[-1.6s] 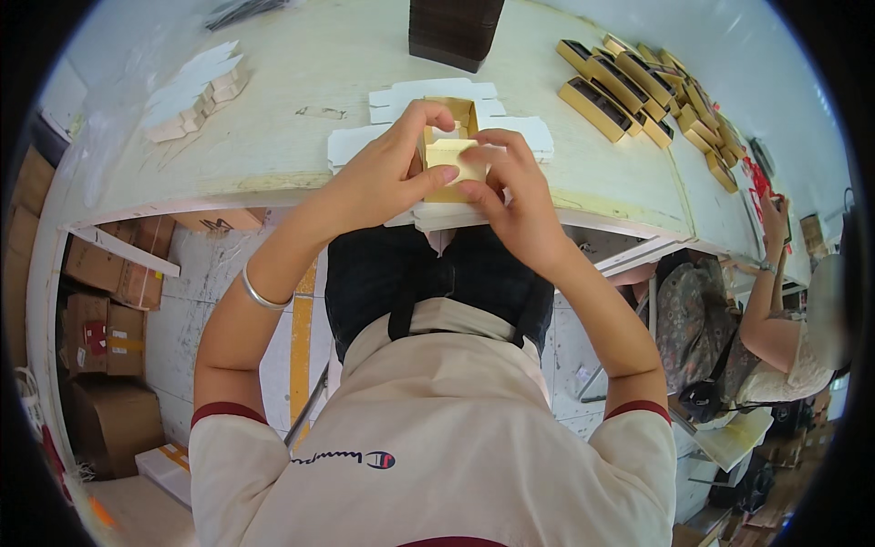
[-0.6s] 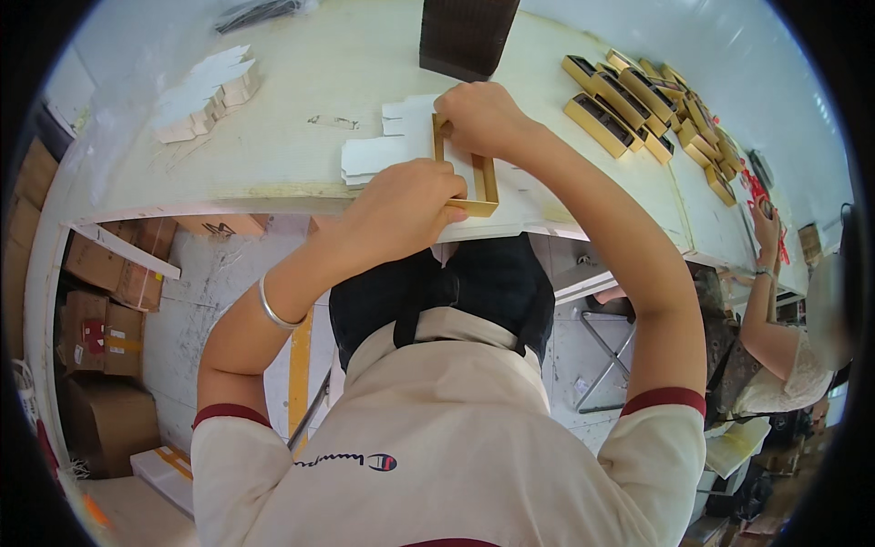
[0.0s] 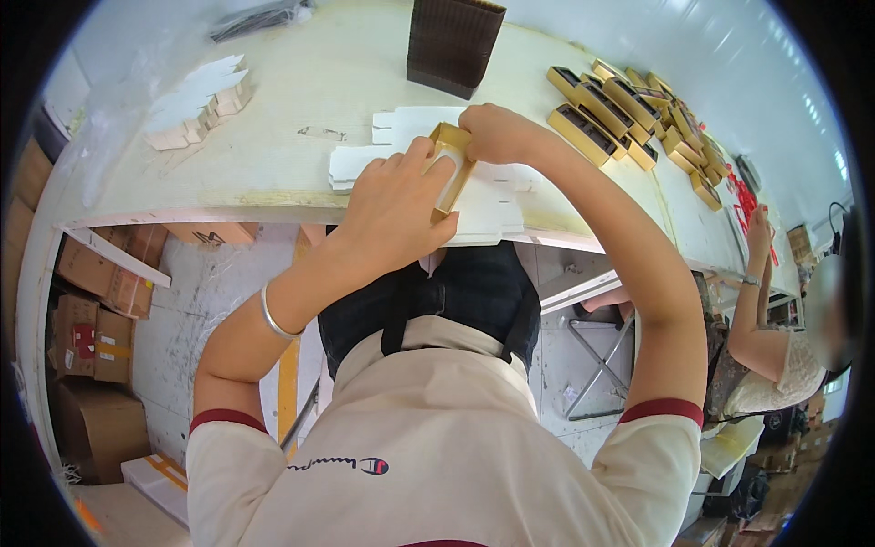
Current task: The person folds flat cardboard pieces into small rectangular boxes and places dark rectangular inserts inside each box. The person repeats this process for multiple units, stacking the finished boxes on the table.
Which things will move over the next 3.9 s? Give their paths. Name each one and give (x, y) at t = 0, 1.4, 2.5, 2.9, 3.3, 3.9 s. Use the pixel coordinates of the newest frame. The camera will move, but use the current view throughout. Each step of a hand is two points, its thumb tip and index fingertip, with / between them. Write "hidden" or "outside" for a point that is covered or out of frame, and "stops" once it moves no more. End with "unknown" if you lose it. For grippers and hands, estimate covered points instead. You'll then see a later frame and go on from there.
gold cardboard box: (448, 170) (442, 177) (456, 196) (457, 196) (452, 196) (519, 150)
dark plastic insert: hidden outside (460, 177) (457, 181) (452, 181) (525, 136)
left hand: (445, 213)/(441, 173) (415, 210)/(409, 146) (417, 211)/(435, 150) (454, 213)/(448, 141) (447, 219)/(457, 149) (412, 189)/(411, 127)
right hand: (470, 149)/(469, 139) (485, 12)/(489, 9) (513, 193)/(494, 159) (499, 198)/(478, 175) (488, 207)/(472, 187) (543, 188)/(543, 155)

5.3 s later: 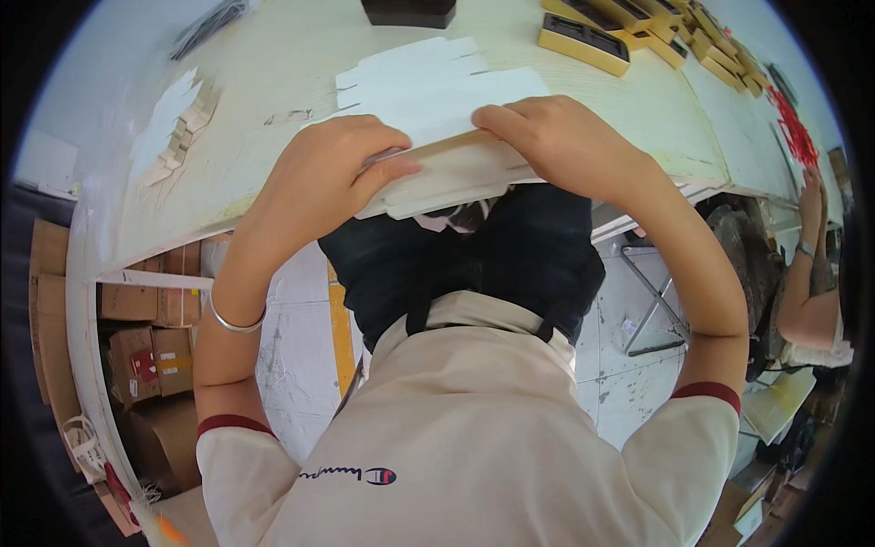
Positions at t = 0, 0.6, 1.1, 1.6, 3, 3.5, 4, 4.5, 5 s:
gold and white cardboard box: (431, 109) (420, 116) (418, 109) (424, 120) (422, 147) (420, 159) (417, 146) (423, 165) (424, 147)
left hand: (399, 175)/(394, 148) (411, 189)/(397, 161) (398, 145)/(389, 141) (399, 148)/(392, 139) (388, 100)/(397, 68) (415, 140)/(426, 120) (397, 177)/(382, 165) (398, 211)/(408, 152) (417, 191)/(411, 160)
right hand: (509, 145)/(490, 126) (500, 163)/(516, 154) (484, 147)/(491, 125) (475, 170)/(464, 151) (498, 200)/(480, 169) (449, 207)/(453, 189) (420, 146)/(433, 145) (445, 197)/(429, 157) (438, 176)/(449, 165)

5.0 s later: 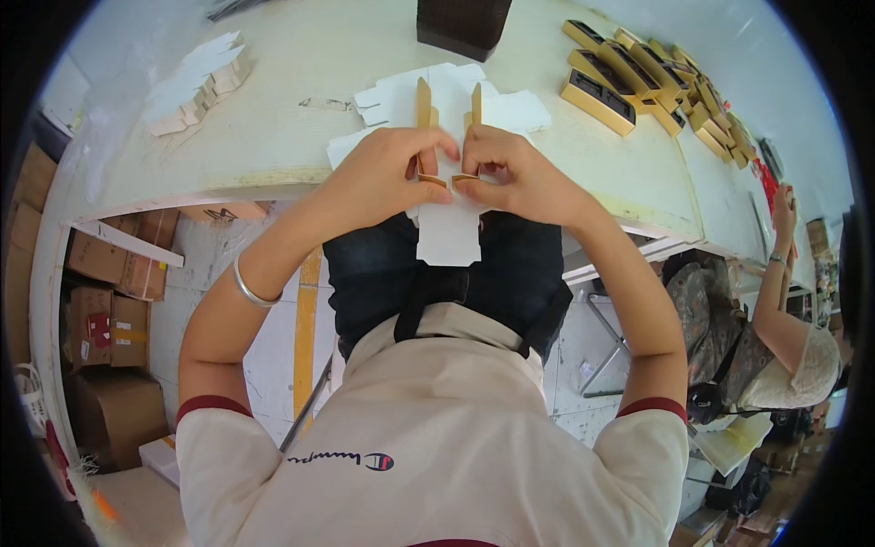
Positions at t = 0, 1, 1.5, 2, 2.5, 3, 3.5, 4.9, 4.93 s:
gold and white cardboard box: (448, 164) (448, 142) (449, 146) (451, 148) (455, 177) (444, 154) (443, 152) (455, 147) (455, 145)
left hand: (441, 201)/(443, 172) (456, 160)/(453, 137) (448, 186)/(434, 175) (416, 172)/(417, 154) (407, 236)/(430, 196) (457, 206)/(446, 195) (443, 171)/(430, 186) (426, 185)/(420, 107) (424, 183)/(413, 104)
right hand: (464, 192)/(477, 184) (467, 173)/(471, 146) (472, 191)/(469, 175) (489, 167)/(474, 151) (498, 219)/(484, 197) (481, 219)/(458, 166) (468, 184)/(471, 149) outside outside

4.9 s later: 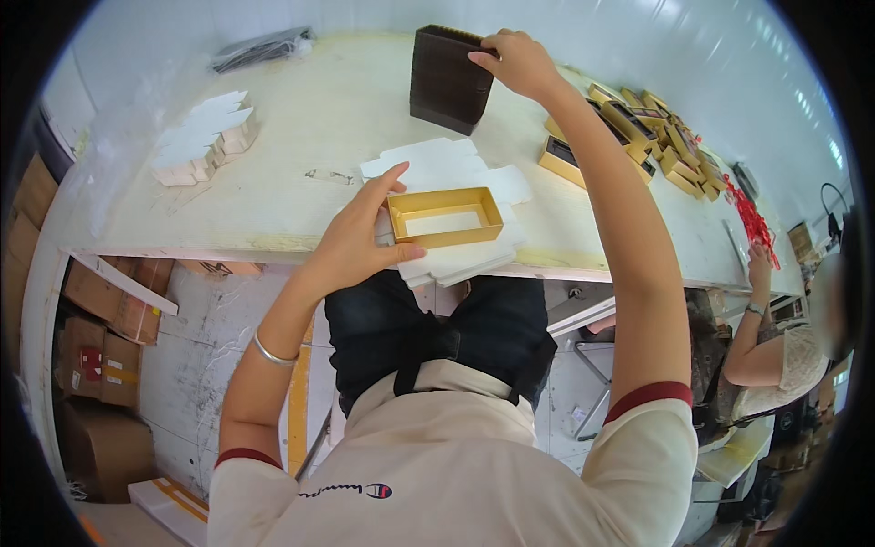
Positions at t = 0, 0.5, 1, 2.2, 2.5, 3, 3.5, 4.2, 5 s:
gold and white cardboard box: (446, 217) (454, 218) (438, 225) (455, 232) (461, 232) (452, 235) (506, 188) (567, 167) (567, 167)
dark plastic insert: (458, 38) (480, 112) (502, 211) (455, 218) (462, 219) (454, 223) (510, 174) (570, 159) (570, 159)
gold and white cardboard box: (446, 170) (446, 170) (446, 170) (446, 170) (446, 170) (446, 170) (446, 170) (431, 211) (458, 211)
left hand: (419, 252)/(408, 180) (423, 248)/(403, 179) (430, 253)/(434, 182) (460, 258)/(440, 185) (461, 255)/(456, 189) (446, 234)/(455, 193) (402, 192)/(416, 174) outside (425, 229)/(417, 216)
right hand: (484, 56)/(484, 48) (486, 13)/(490, 15) (528, 177)/(525, 195) (493, 243)/(476, 215) (498, 232)/(472, 212) (473, 275)/(466, 227) (531, 218)/(533, 177) (513, 234)/(506, 193) (485, 227)/(484, 216)

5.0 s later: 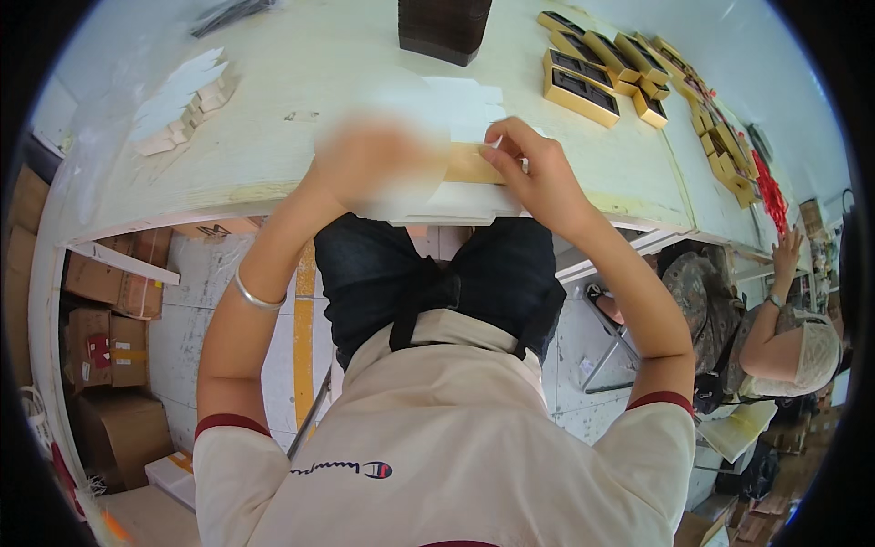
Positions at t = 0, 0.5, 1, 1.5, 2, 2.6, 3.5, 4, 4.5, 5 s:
gold and white cardboard box: (454, 144) (439, 140) (439, 138) (437, 137) (464, 104) (429, 171) (441, 162) (423, 162) (425, 161) (435, 172)
left hand: (418, 165)/(409, 151) (416, 176)/(412, 161) (412, 169)/(406, 155) (424, 169)/(410, 162) (439, 125)/(422, 81) (406, 154)/(442, 103) (425, 196)/(406, 192) (385, 131)/(374, 123) (388, 154)/(402, 121) (410, 211)/(422, 187)
right hand: (486, 161)/(485, 149) (469, 181)/(471, 171) (469, 173)/(469, 160) (480, 180)/(471, 167) (468, 96)/(470, 98) (508, 210)/(504, 189) (478, 196)/(477, 179) (470, 172)/(472, 166) (470, 211)/(445, 192) (458, 193)/(474, 186)

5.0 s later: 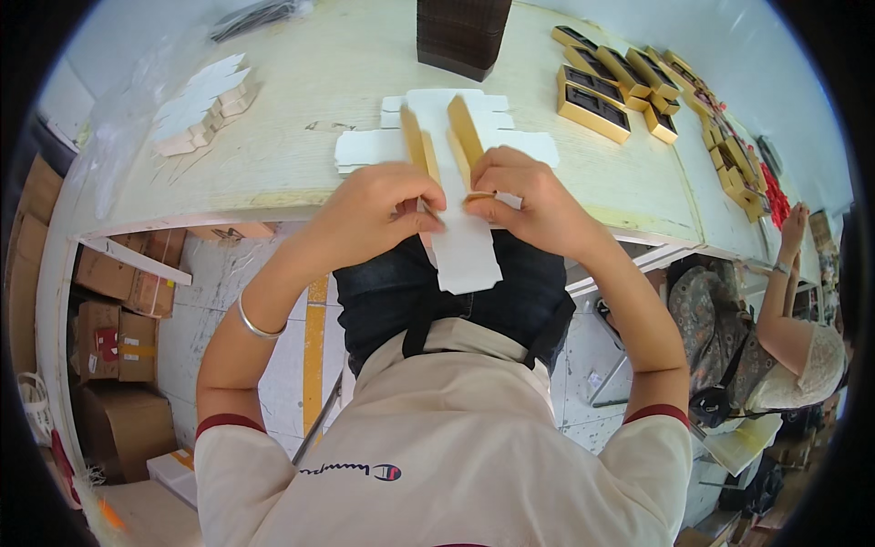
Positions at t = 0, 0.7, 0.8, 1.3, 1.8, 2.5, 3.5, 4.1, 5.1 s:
gold and white cardboard box: (451, 185) (452, 173) (452, 173) (453, 154) (443, 141) (448, 153) (466, 184) (454, 182) (458, 168)
left hand: (427, 222)/(439, 199) (456, 207)/(447, 197) (457, 205)/(446, 197) (450, 181)/(440, 132) (451, 168)/(441, 162) (443, 179)/(439, 154) (433, 219)/(439, 186) (451, 229)/(448, 206) (451, 189)/(448, 155)
right hand: (473, 206)/(489, 199) (487, 236)/(466, 184) (492, 242)/(466, 194) (473, 177)/(482, 142) (472, 172)/(472, 155) (471, 187)/(466, 174) (486, 198)/(473, 179) (469, 220)/(478, 211) (473, 202)/(479, 162)

